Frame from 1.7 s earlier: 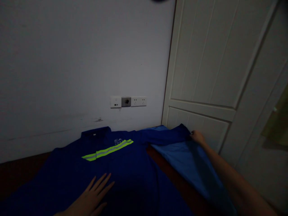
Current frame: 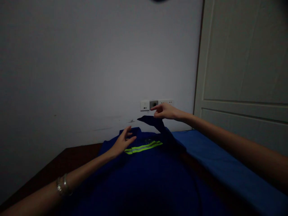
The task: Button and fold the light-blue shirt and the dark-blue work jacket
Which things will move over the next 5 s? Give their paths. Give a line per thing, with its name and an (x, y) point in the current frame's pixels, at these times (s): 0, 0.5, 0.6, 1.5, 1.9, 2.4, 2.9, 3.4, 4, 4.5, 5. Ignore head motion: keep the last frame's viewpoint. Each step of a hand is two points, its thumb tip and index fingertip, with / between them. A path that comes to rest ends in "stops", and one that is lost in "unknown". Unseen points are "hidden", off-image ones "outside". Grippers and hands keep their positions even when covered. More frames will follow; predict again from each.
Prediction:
dark-blue work jacket: (142, 171) (137, 174) (137, 175) (140, 172) (140, 172) (140, 172) (139, 172) (140, 171) (141, 174) stops
left hand: (135, 137)/(133, 127) (125, 137)/(126, 140) (126, 137)/(126, 139) (137, 134)/(136, 136) (135, 135)/(135, 136) (134, 132)/(135, 134) (134, 131)/(135, 131) (133, 122)/(134, 125) (134, 98)/(135, 99) (150, 83)/(152, 85) (147, 97)/(149, 96)
right hand: (155, 117)/(149, 111) (138, 133)/(130, 127) (138, 136)/(133, 129) (151, 138)/(153, 137) (152, 136)/(154, 138) (156, 133)/(156, 131) (157, 130)/(157, 131) (161, 121)/(161, 122) (158, 97)/(160, 98) (155, 91)/(158, 85) (160, 83)/(164, 85)

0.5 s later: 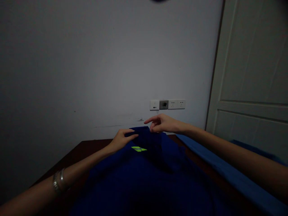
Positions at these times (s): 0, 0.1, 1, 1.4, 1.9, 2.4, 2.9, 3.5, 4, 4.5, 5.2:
dark-blue work jacket: (146, 171) (146, 171) (149, 170) (149, 169) (149, 169) (149, 169) (149, 168) (150, 171) (150, 171) (151, 170) (152, 165)
left hand: (138, 135)/(139, 137) (139, 135)/(139, 137) (149, 132)/(148, 134) (148, 133)/(147, 134) (146, 130)/(147, 132) (147, 129)/(147, 130) (146, 120)/(146, 123) (147, 97)/(148, 98) (164, 83)/(165, 84) (160, 96)/(162, 96) (181, 166)/(174, 150)
right hand: (152, 132)/(143, 125) (151, 135)/(146, 127) (164, 137)/(166, 137) (165, 136)/(166, 137) (168, 133)/(168, 131) (170, 130)/(169, 131) (175, 121)/(174, 122) (172, 97)/(174, 98) (168, 91)/(172, 85) (174, 83)/(177, 85) (205, 80)/(209, 77)

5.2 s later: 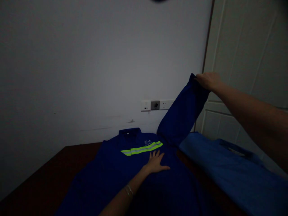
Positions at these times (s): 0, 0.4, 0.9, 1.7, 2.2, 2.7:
dark-blue work jacket: (140, 173) (141, 170) (139, 167) stops
left hand: (171, 170)/(165, 153) (163, 150)/(162, 149) (163, 143)/(158, 138) (161, 143)/(156, 139) (159, 141)/(154, 136) (162, 142)/(158, 137)
right hand: (195, 81)/(199, 79) (204, 84)/(208, 82) (210, 87)/(214, 84) (215, 87)/(220, 87) (219, 87)/(224, 87) (212, 85)/(216, 85)

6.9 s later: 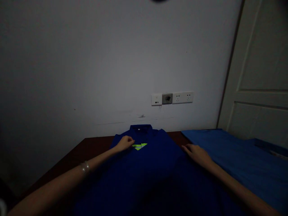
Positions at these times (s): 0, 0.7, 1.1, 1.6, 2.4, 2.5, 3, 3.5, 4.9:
dark-blue work jacket: hidden (148, 168) (150, 168) (150, 167) (148, 170) (148, 170) (142, 167) (142, 166) (144, 166)
left hand: (134, 141)/(133, 145) (160, 132)/(159, 135) (160, 132)/(160, 132) (162, 133)/(161, 131) (137, 176)/(143, 162) (134, 181)/(141, 166) (122, 198)/(133, 178) (122, 201)/(133, 180) unknown

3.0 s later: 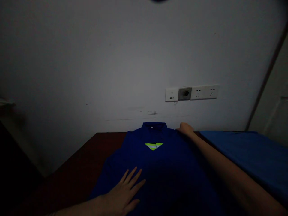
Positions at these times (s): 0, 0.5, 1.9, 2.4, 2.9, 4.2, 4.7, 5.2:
right hand: (178, 129)/(181, 128) (178, 129)/(179, 128) (180, 126)/(181, 127) (181, 127)/(183, 128) (181, 127)/(183, 127) (172, 142)/(178, 136) stops

